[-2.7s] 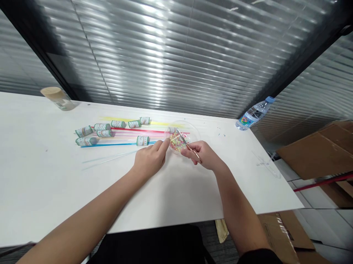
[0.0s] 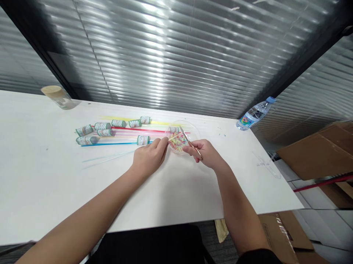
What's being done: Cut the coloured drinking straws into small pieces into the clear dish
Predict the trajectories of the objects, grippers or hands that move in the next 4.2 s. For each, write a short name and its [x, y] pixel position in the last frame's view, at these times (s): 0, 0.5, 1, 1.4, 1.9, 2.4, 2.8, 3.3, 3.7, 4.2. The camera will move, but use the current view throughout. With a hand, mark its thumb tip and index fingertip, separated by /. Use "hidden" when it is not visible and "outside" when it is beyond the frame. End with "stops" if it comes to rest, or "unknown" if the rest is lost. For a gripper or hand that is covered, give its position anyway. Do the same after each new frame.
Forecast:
right hand: [181, 148]/[195, 156] [185, 146]/[196, 157] [181, 151]/[195, 159] [179, 152]/[195, 158] [183, 147]/[196, 157] [180, 152]/[196, 160] [180, 155]/[195, 159] [180, 157]/[195, 158] [180, 153]/[195, 158] [183, 148]/[197, 155]

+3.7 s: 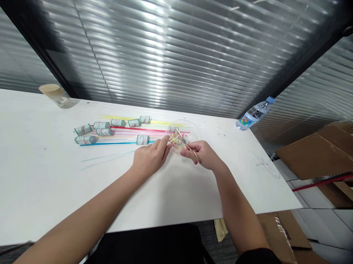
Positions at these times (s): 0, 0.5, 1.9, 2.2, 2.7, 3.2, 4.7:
left hand: [167, 146]/[167, 138] [165, 145]/[163, 146] [163, 147]/[164, 147] [164, 146]/[162, 148] [165, 147]/[163, 148] stops

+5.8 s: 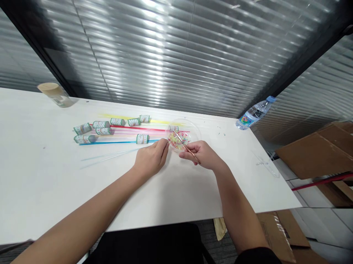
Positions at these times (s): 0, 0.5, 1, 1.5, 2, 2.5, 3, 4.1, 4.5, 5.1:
right hand: [179, 156]/[196, 157] [180, 155]/[196, 159] [181, 158]/[193, 161] [181, 158]/[193, 161] [178, 163]/[192, 162] [177, 162]/[192, 163] [177, 161]/[194, 159] [178, 154]/[195, 158] [176, 162]/[195, 159] [176, 163]/[194, 159]

